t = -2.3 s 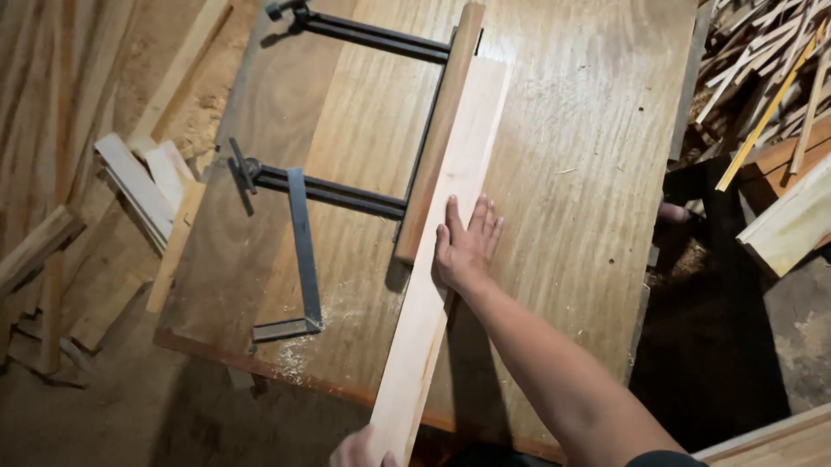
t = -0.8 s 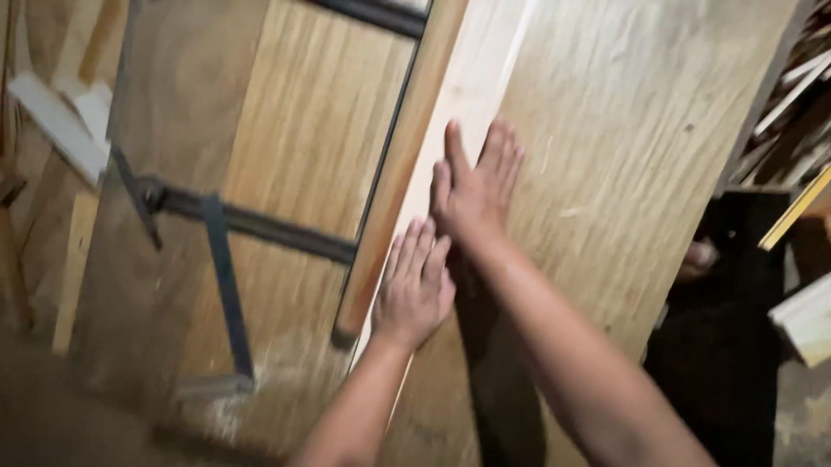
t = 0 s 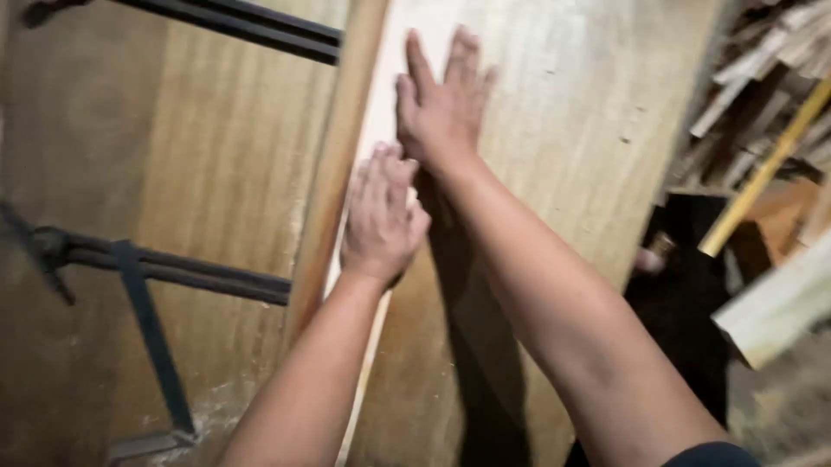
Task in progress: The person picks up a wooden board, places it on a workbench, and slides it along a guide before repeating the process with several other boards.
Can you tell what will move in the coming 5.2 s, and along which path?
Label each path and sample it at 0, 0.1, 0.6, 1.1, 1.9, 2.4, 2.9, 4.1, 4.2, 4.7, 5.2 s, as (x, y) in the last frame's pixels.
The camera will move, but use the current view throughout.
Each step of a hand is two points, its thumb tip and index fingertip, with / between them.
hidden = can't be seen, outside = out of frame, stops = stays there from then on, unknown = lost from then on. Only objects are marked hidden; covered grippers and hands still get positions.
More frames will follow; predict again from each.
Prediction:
pale wooden board with a knot: (396, 136) (391, 118) (409, 121) (425, 78) (443, 57) (440, 11) (582, 61) outside outside outside outside
left hand: (413, 198)/(407, 151) (417, 194)/(409, 143) (440, 142)/(437, 86) (457, 94)/(460, 41) (492, 314)/(499, 295) unknown
right hand: (399, 70)/(410, 21) (408, 63)/(421, 15) (357, 304)/(383, 250) (363, 255)/(394, 196) (400, 119)/(433, 54) outside (566, 85)/(601, 15) outside outside outside outside

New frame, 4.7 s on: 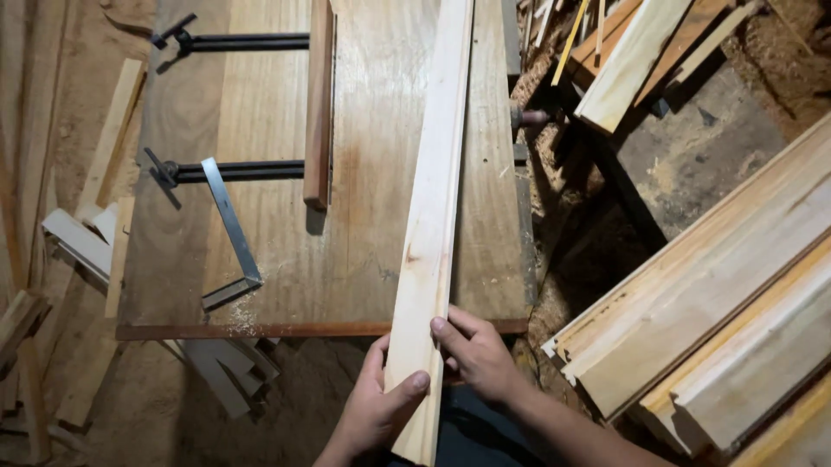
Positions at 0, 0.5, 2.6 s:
pale wooden board with a knot: (432, 208) (411, 195) hidden
left hand: (421, 373)/(411, 333) (398, 381)/(357, 344) (329, 397)/(330, 380)
right hand: (434, 320)/(416, 320) (400, 339)/(390, 347) (421, 429)/(438, 415)

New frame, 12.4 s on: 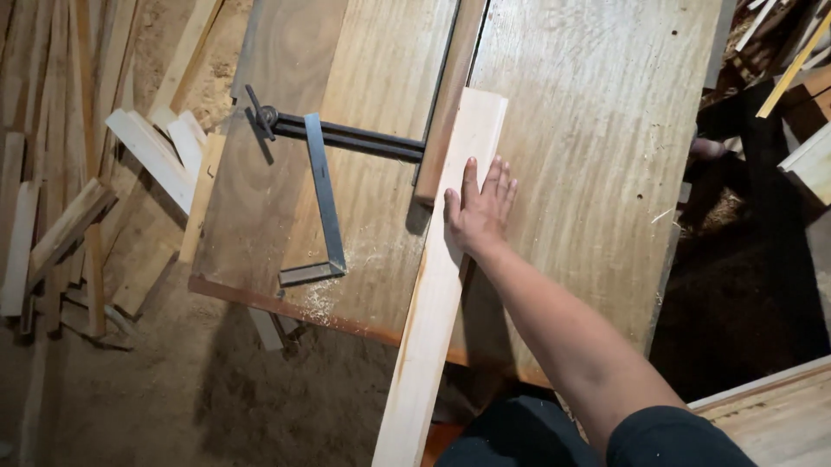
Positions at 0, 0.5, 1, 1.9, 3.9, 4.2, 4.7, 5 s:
pale wooden board with an orange streak: (436, 292) (437, 259) (440, 228) (460, 141) (470, 85) (475, 69) (478, 63) (481, 58)
right hand: (448, 193)/(473, 159) (449, 160)/(473, 128) (453, 129)/(475, 97) (463, 87)/(484, 56) (493, 14)/(497, 21) (499, 117)/(505, 97) (445, 196)/(461, 167) (436, 173)/(466, 143)

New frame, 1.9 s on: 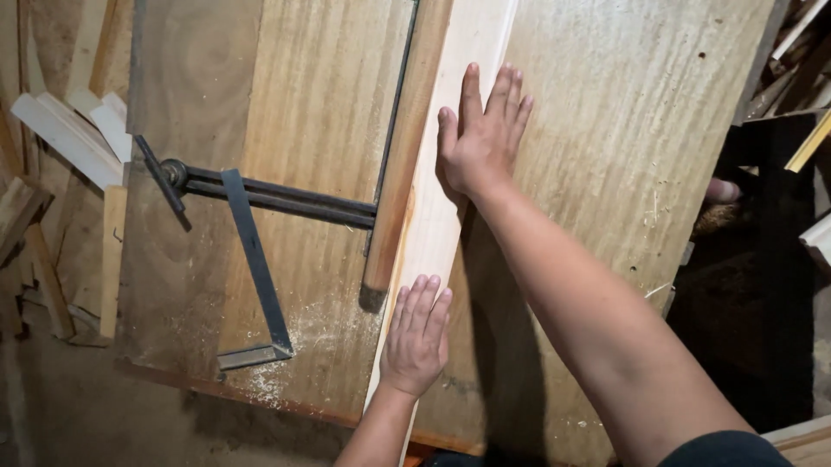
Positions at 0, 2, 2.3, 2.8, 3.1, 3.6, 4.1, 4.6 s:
pale wooden board with an orange streak: (439, 195) (457, 100) (462, 84) (468, 70) (471, 64) (466, 67) (468, 65) (465, 73)
left hand: (443, 318)/(446, 288) (470, 184)/(480, 153) (475, 158)/(484, 128) (485, 128)/(500, 98) (491, 107)/(504, 84) (494, 59)/(509, 37) (511, 1)/outside (469, 242)/(473, 210)
right hand: (445, 113)/(476, 65) outside (494, 159)/(503, 129) (420, 264)/(441, 221) (408, 239)/(449, 191) (417, 182)/(461, 141) (424, 134)/(444, 102) (449, 115)/(439, 79)

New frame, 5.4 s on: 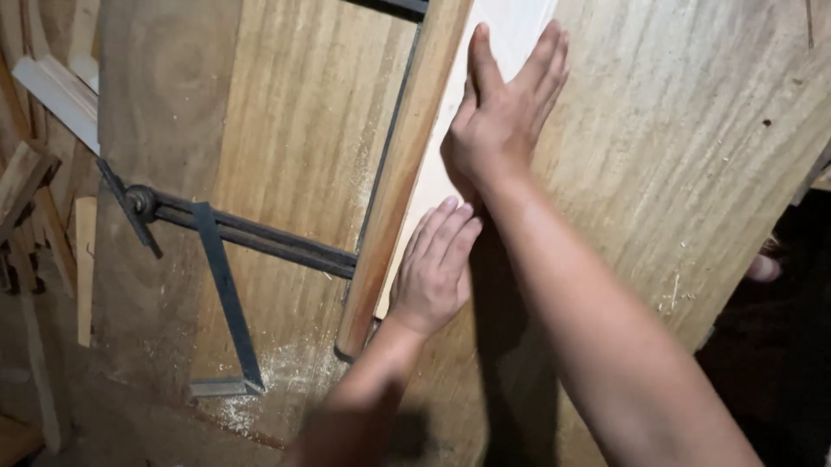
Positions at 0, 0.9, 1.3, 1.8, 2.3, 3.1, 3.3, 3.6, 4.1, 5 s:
pale wooden board with an orange streak: (487, 71) (493, 40) outside outside outside outside (750, 216) (655, 290) (562, 429) (232, 360)
thin wood offcut strip: hidden hidden hidden hidden hidden outside (828, 232) (649, 294) hidden hidden
left hand: (458, 253)/(477, 220) (483, 151)/(507, 110) (501, 108)/(533, 58) (543, 16)/outside outside outside (691, 280)/(736, 251) (630, 376)/(591, 348) outside/(473, 447) (302, 400)/(298, 395)
right hand: (483, 84)/(475, 27) (545, 106)/(558, 69) (459, 233)/(484, 197) (471, 188)/(491, 163) (488, 170)/(513, 135) (761, 420)/(709, 370) outside/(651, 438) (585, 415)/(581, 403) unknown

